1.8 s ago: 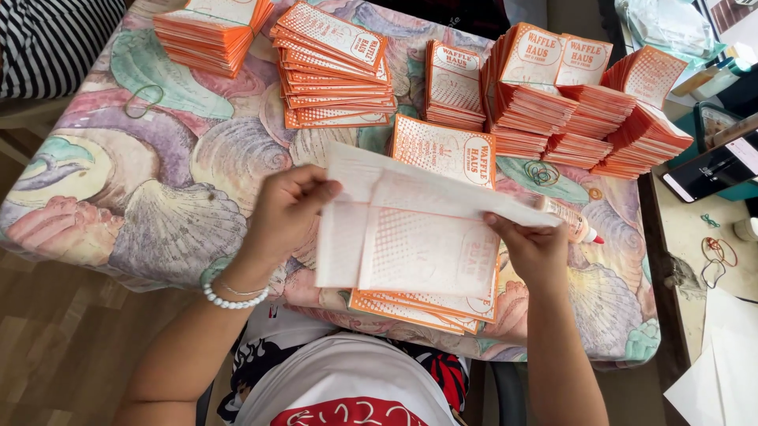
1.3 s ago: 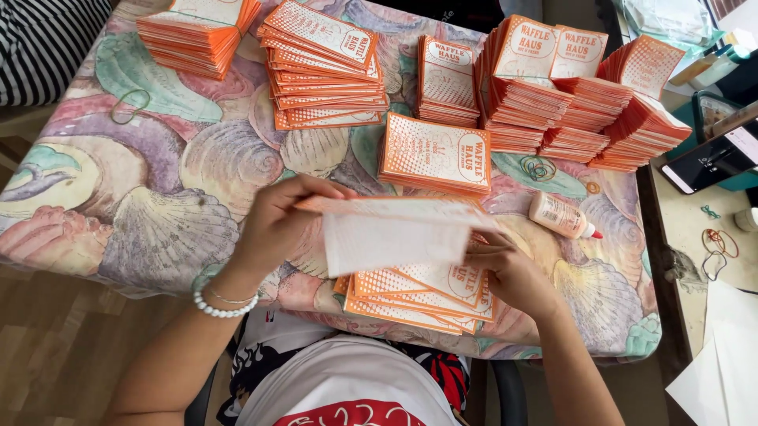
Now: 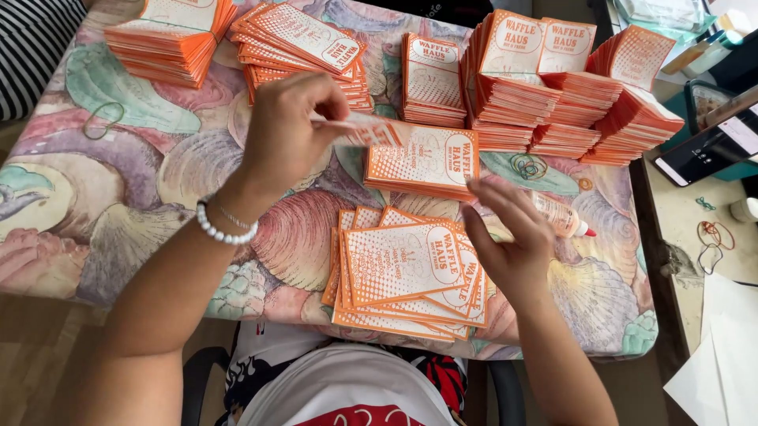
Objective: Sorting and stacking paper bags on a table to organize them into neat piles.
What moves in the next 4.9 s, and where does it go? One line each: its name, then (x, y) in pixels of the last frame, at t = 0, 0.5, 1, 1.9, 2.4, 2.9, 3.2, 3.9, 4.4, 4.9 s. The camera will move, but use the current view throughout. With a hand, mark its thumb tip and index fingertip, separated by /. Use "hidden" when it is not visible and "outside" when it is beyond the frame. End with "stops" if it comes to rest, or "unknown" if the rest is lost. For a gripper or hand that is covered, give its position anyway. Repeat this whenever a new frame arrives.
folded plain white paper: hidden (395, 214) (410, 216) (453, 230) (534, 216) (568, 210) stops
Waffle Haus paper bag: (361, 130) (368, 190) (403, 221) (296, 204) (175, 189) (273, 218) (305, 241) (282, 196) (388, 282) (388, 282)
Waffle Haus paper bag: hidden hidden hidden (315, 197) (290, 185) (380, 226) (412, 237) (416, 268) hidden hidden
left hand: (370, 125)/(343, 121) (365, 247)/(367, 146) (346, 202)/(350, 206) (284, 193)/(273, 182) (225, 191)/(217, 171) (313, 221)/(306, 206) (338, 229)/(330, 223) (237, 209)/(248, 181) (323, 232)/(377, 233) (313, 59)/(319, 78)
right hand: (466, 207)/(471, 187) (456, 179)/(451, 185) (463, 204)/(458, 194) (482, 216)/(490, 220) (606, 232)/(595, 204) (614, 240)/(649, 190) (454, 229)/(466, 231) (480, 248)/(451, 253) (504, 244)/(476, 234) (501, 244)/(482, 240)

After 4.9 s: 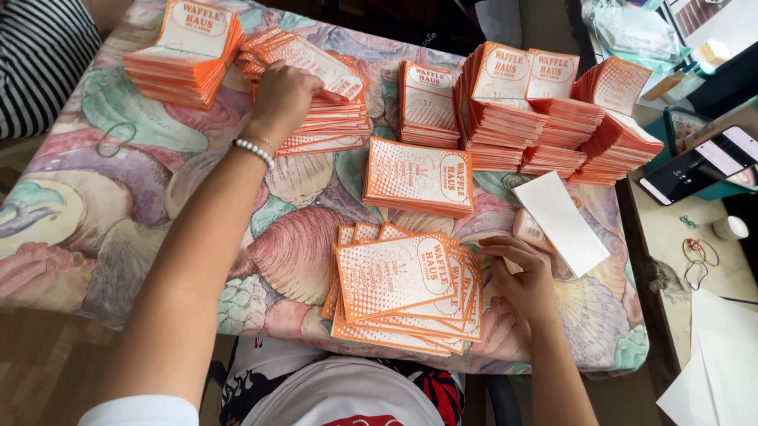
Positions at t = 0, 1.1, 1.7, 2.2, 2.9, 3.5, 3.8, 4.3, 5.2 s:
stack of orange-and-white paper bags: (405, 298) (405, 298) (405, 298) (405, 298) (401, 297) (439, 219) (426, 251) (425, 259) (421, 249)
Waffle Haus paper bag: (317, 67) (393, 247) (405, 248) (280, 223) (246, 231) stops
Waffle Haus paper bag: hidden (394, 254) (408, 256) (411, 258) (381, 251) hidden hidden hidden hidden
left hand: (317, 81)/(323, 98) (301, 268)/(318, 184) (338, 236)/(348, 229) (225, 195)/(222, 191) (391, 337)/(388, 275) (385, 333)/(302, 224) (404, 283)/(390, 204) (407, 275)/(403, 221) (392, 281)/(390, 240)
right hand: (497, 256)/(479, 253) (457, 218)/(468, 191) (461, 241)/(470, 219) (475, 253)/(457, 251) (387, 275)/(396, 220) (460, 246)/(476, 226) (431, 272)/(464, 229) (412, 309)/(451, 240) (442, 277)/(457, 238)

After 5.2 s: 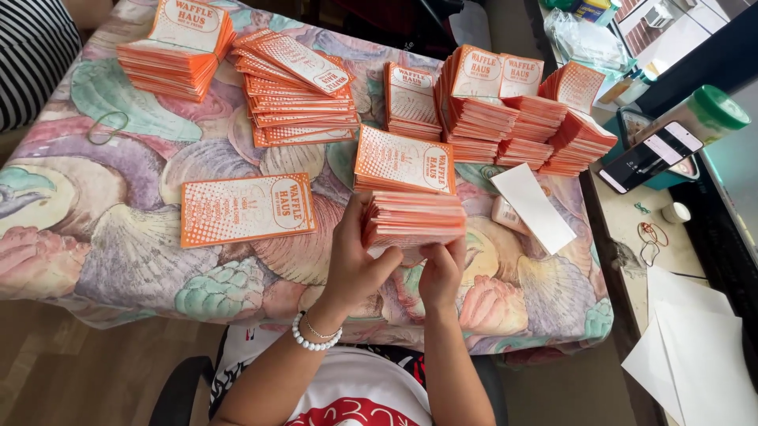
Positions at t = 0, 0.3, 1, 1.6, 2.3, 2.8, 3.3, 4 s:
stack of orange-and-white paper bags: (413, 221) (413, 225) (409, 221) (415, 219) (417, 256) (411, 251) (407, 251) (403, 246)
left hand: (388, 249)/(385, 210) (393, 249)/(386, 215) (397, 253)/(371, 181) (385, 208)/(395, 201) (386, 314)/(393, 246) (377, 294)/(385, 240) (409, 312)/(403, 238) (412, 281)/(393, 236)
right hand: (429, 258)/(442, 222) (423, 267)/(444, 219) (422, 252)/(453, 211) (419, 255)/(440, 210) (390, 234)/(380, 234) (403, 311)/(386, 209) (432, 291)/(395, 216) (392, 273)/(391, 233)

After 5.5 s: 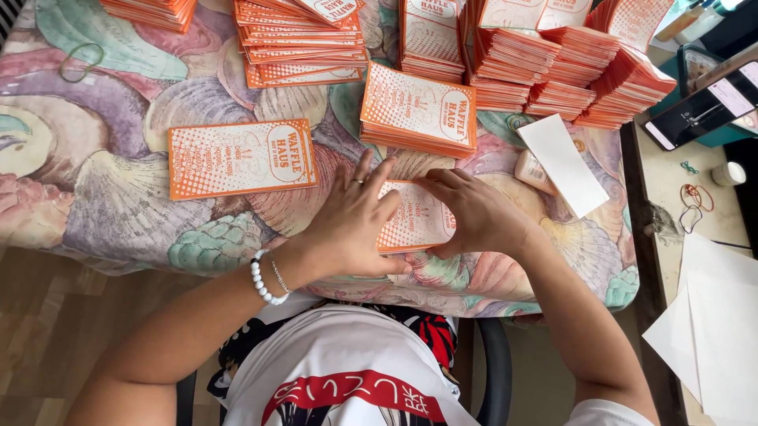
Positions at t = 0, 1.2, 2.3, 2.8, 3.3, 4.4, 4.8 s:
stack of orange-and-white paper bags: (412, 215) (420, 217) (427, 221) (454, 225) (434, 168) (412, 207) (416, 197)
left hand: (411, 274)/(388, 215) (396, 263)/(406, 208) (422, 241)/(408, 192) (432, 248)/(424, 185) (515, 279)/(446, 177) (355, 208)/(358, 177) (365, 199)/(370, 180)
right hand: (434, 257)/(419, 185) (461, 217)/(494, 169) (449, 211)/(448, 181) (492, 205)/(468, 155) (470, 169)/(491, 43) (423, 222)/(461, 177) (448, 221)/(477, 176)

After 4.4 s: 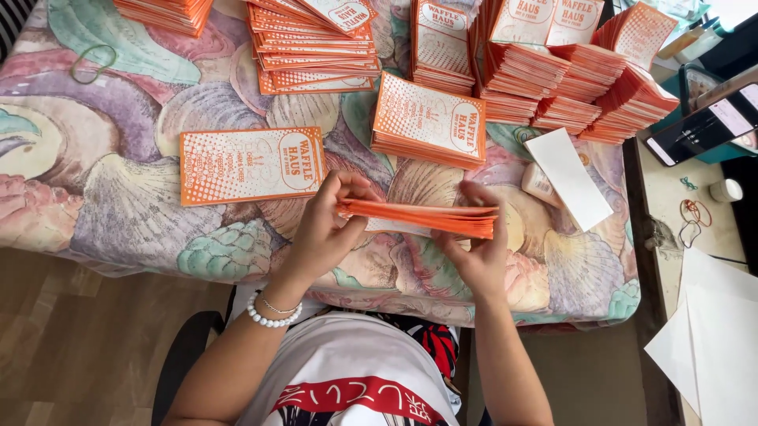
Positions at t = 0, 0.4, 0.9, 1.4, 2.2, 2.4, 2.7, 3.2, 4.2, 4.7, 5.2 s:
stack of orange-and-white paper bags: (419, 218) (422, 207) (420, 221) (417, 235) (408, 237) (403, 235) (400, 233) (415, 242) (426, 209) (448, 78) (435, 105)
left hand: (363, 217)/(367, 187) (372, 207)/(377, 189) (382, 226)/(366, 217) (377, 278)/(383, 223) (368, 275)/(382, 222) (367, 274)/(382, 218) (366, 275)/(375, 226) (366, 276)/(380, 230) (375, 251)/(400, 187) (406, 107)/(416, 49) (392, 153)/(415, 77)
right hand: (430, 232)/(469, 189) (453, 231)/(483, 187) (454, 226)/(476, 235) (440, 262)/(451, 254) (418, 252)/(426, 181) (402, 249)/(412, 198) (397, 248)/(410, 200) (439, 293)/(425, 196) (463, 261)/(428, 158) (482, 134)/(457, 40) (470, 155)/(440, 64)

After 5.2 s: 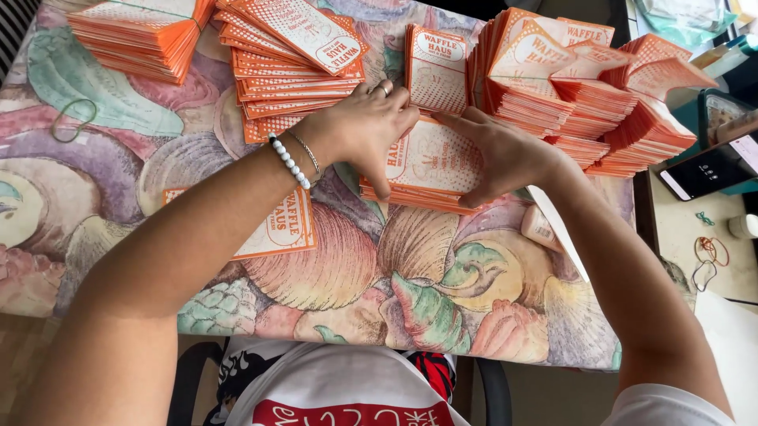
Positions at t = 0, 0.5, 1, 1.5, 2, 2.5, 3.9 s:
folded plain white paper: (559, 227) (559, 227) (559, 227) (565, 210) (627, 291) (722, 412) (722, 412)
Waffle Haus paper bag: (263, 225) (263, 225) (263, 225) (263, 225) (263, 225) (248, 226) (411, 268)
left hand: (384, 205)/(408, 124) (375, 202)/(403, 142) (378, 206)/(410, 141) (379, 212)/(409, 143) (394, 208)/(414, 130) (250, 232)/(248, 183) (344, 217)/(360, 203)
right hand: (465, 208)/(434, 111) (449, 217)/(420, 118) (467, 221)/(460, 103) (564, 259)/(575, 224) unknown

